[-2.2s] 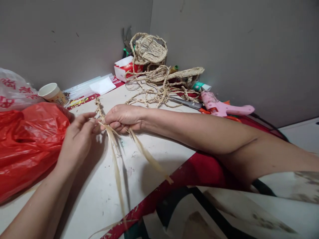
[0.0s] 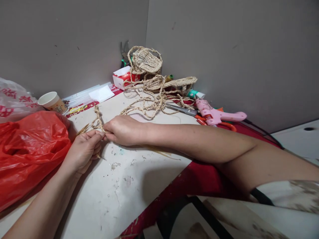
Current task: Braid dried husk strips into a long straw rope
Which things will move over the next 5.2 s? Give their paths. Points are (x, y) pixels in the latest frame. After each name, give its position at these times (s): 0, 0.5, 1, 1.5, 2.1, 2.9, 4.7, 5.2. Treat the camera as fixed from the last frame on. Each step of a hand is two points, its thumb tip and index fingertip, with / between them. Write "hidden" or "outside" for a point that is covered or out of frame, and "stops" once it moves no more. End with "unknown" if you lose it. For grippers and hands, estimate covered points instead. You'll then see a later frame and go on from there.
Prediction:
long dried husk strip: hidden hidden hidden hidden hidden (31, 222) (31, 222) (88, 172)
left hand: (106, 133)/(101, 142) (104, 135)/(98, 143) (106, 135)/(101, 143) (105, 133)/(104, 139) (104, 136)/(102, 143) (114, 150)/(110, 152) unknown
right hand: (107, 136)/(110, 137) (109, 138)/(113, 142) (104, 147)/(115, 146) (98, 137)/(112, 139) (105, 134)/(109, 137) (104, 136)/(104, 139) (70, 186)/(66, 194) unknown

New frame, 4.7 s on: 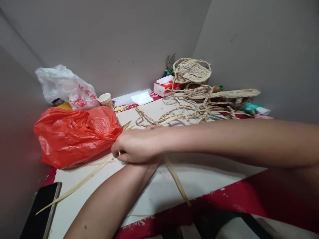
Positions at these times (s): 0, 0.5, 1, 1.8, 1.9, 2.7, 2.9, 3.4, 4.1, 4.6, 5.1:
braided straw rope: hidden hidden (144, 128) (160, 119) (161, 119) (159, 119) (160, 118) stops
long dried husk strip: (77, 186) (122, 161) (166, 136) (177, 141) (176, 141) (168, 162) (171, 161) (173, 162) (160, 163) (153, 163) (155, 163)

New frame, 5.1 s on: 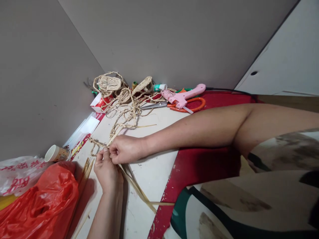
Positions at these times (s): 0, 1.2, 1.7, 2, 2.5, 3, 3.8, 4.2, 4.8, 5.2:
braided straw rope: (106, 146) (105, 148) (107, 161) (106, 156) (104, 149) (106, 149) stops
long dried husk strip: (135, 183) (147, 140) (121, 163) outside (54, 231) stops
right hand: (115, 159)/(119, 159) (107, 130)/(104, 127) (78, 174)/(89, 176) outside/(30, 238) (107, 137)/(108, 141) (110, 147)/(110, 148) (111, 148)/(109, 147) (106, 139)/(103, 138) (111, 152)/(117, 155) (114, 154)/(121, 159)

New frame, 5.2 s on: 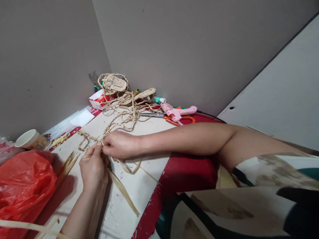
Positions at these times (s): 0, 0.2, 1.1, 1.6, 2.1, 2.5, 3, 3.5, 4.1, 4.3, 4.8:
left hand: (105, 143)/(103, 145) (106, 143)/(103, 146) (103, 143)/(100, 147) (104, 141)/(104, 141) (105, 152)/(101, 155) (110, 155)/(106, 155) (101, 144)/(102, 148) (102, 147)/(98, 155) (104, 148)/(101, 157) (105, 148)/(102, 156) (106, 148)/(99, 158)
right hand: (107, 149)/(112, 156) (106, 151)/(110, 154) (96, 146)/(101, 153) (98, 143)/(106, 146) (103, 147)/(106, 153) (102, 150)/(111, 146) (101, 148)/(106, 147) (103, 150)/(107, 151) (107, 151)/(110, 154) (109, 149)/(111, 152) (107, 153)/(109, 157)

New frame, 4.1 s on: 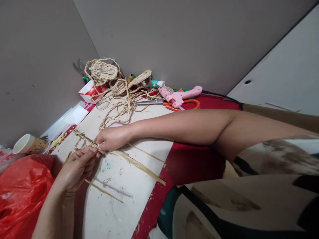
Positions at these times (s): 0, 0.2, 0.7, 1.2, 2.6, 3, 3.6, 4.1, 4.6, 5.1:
left hand: (99, 148)/(98, 157) (100, 148)/(99, 156) (101, 148)/(95, 158) (99, 150)/(94, 156) (99, 151)/(101, 153) (101, 153)/(102, 155) (111, 167)/(107, 172) (98, 150)/(98, 157) (100, 149)/(101, 160) (100, 149)/(93, 161)
right hand: (103, 150)/(106, 152) (104, 147)/(108, 150) (102, 153)/(106, 156) (104, 173)/(114, 172) (101, 154)/(105, 157) (98, 151)/(105, 149) (98, 154)/(100, 156) (98, 153)/(100, 156) (106, 152)/(107, 157) (105, 154)/(109, 158)

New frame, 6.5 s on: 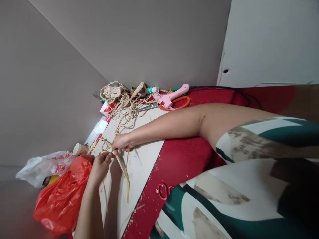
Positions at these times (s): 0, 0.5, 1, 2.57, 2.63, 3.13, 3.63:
braided straw rope: (111, 148) (114, 152) (112, 151) (116, 158) (116, 159) (114, 154) (115, 154)
left hand: (114, 153)/(115, 158) (125, 164)/(128, 169) (114, 152)/(116, 157) (119, 157)/(119, 160) stops
right hand: (114, 153)/(115, 154) (114, 156)/(115, 155) (115, 155)/(116, 157) (127, 174)/(131, 171) (124, 179)/(131, 174) (114, 157)/(122, 157) (117, 156)/(119, 158)

